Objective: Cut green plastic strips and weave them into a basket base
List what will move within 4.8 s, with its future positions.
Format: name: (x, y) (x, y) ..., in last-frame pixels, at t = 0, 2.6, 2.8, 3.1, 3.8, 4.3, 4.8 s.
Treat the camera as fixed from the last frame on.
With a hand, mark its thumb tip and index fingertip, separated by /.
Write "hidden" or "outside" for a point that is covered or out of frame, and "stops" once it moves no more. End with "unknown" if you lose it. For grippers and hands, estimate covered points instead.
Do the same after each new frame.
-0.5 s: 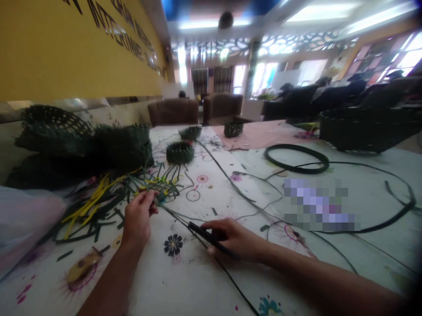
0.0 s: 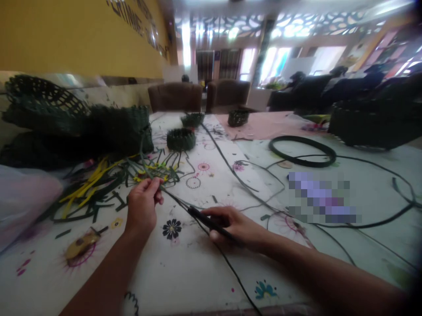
black-handled scissors: (203, 219) (204, 221) (204, 222) (205, 224) (203, 228) stops
long green plastic strip: (169, 194) hidden (165, 196) (163, 197) (159, 197) (162, 194) (164, 196)
right hand: (205, 240)/(195, 221) (207, 242)/(198, 225) (205, 237)/(195, 227) (205, 242)/(196, 231) (204, 246)/(193, 234) (204, 247)/(194, 233) (202, 245)/(200, 243)

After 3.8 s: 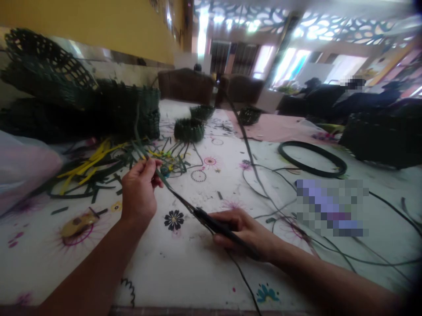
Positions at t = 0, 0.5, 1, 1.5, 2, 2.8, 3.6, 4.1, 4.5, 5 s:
long green plastic strip: (167, 185) (170, 183) (172, 185) (172, 183) (172, 184) (178, 185) (171, 182) (173, 182) (172, 183) (175, 183)
left hand: (156, 158)/(160, 162) (161, 159)/(164, 164) (161, 161)/(164, 166) (162, 162)/(165, 167) (164, 162)/(166, 167) (169, 167)/(173, 171) (164, 160)/(165, 167) (164, 159)/(166, 169) (164, 158)/(165, 168) (171, 164)/(172, 173)
right hand: (213, 243)/(199, 228) (212, 244)/(200, 227) (212, 241)/(206, 239) (213, 244)/(200, 226) (212, 244)/(202, 233) (212, 239)/(201, 223) (208, 240)/(205, 236) (211, 240)/(199, 221) (212, 242)/(201, 229) (210, 236)/(200, 226)

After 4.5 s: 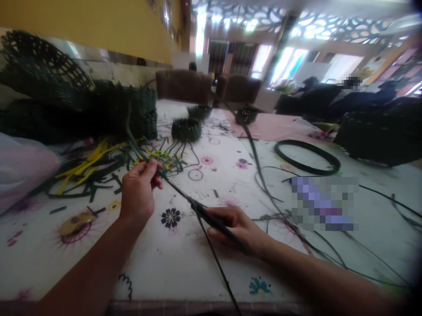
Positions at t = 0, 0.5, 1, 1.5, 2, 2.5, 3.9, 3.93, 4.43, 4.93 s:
left hand: (159, 157)/(160, 166) (167, 162)/(168, 171) (169, 163)/(169, 172) (159, 161)/(161, 168) (159, 163)/(162, 169) (161, 163)/(161, 170) (165, 165)/(163, 174) stops

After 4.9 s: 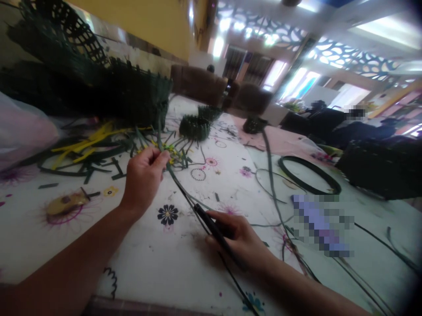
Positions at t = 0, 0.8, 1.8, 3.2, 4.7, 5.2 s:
right hand: (204, 242)/(197, 225) (207, 241)/(200, 233) (205, 240)/(201, 232) (207, 238)/(199, 222) (206, 237)/(204, 233) (209, 239)/(200, 220)

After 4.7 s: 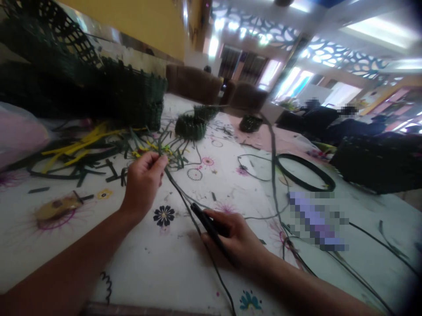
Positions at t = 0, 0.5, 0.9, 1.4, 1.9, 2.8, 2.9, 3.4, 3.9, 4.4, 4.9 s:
right hand: (202, 237)/(200, 233) (205, 238)/(196, 220) (203, 240)/(199, 231) (203, 243)/(197, 228) (203, 240)/(197, 229) (203, 239)/(196, 223) (202, 240)/(196, 223) (203, 239)/(199, 232) (202, 240)/(198, 226) (205, 240)/(206, 238) (202, 241)/(197, 224)

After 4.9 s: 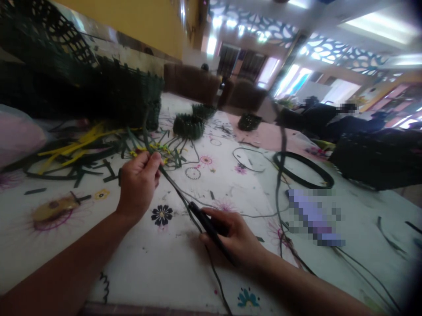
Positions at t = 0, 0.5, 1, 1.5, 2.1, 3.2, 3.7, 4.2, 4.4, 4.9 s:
black-handled scissors: (203, 221) (204, 220) (205, 220) (205, 219) (205, 218) (196, 204) (202, 206) (208, 219) (209, 215) (208, 220)
long green plastic strip: (167, 176) (171, 179) (170, 177) (172, 178) (175, 179) hidden hidden (177, 179) stops
left hand: (162, 154)/(162, 167) (167, 158)/(165, 169) (167, 157)/(164, 167) (167, 159)/(166, 169) (171, 160)/(170, 171) unknown
right hand: (199, 239)/(194, 223) (200, 238)/(200, 235) (200, 238)/(194, 219) (201, 235)/(199, 231) (201, 235)/(198, 225) (205, 235)/(200, 209) (209, 236)/(200, 208) (206, 243)/(199, 225) (206, 235)/(194, 216) (200, 242)/(192, 216)

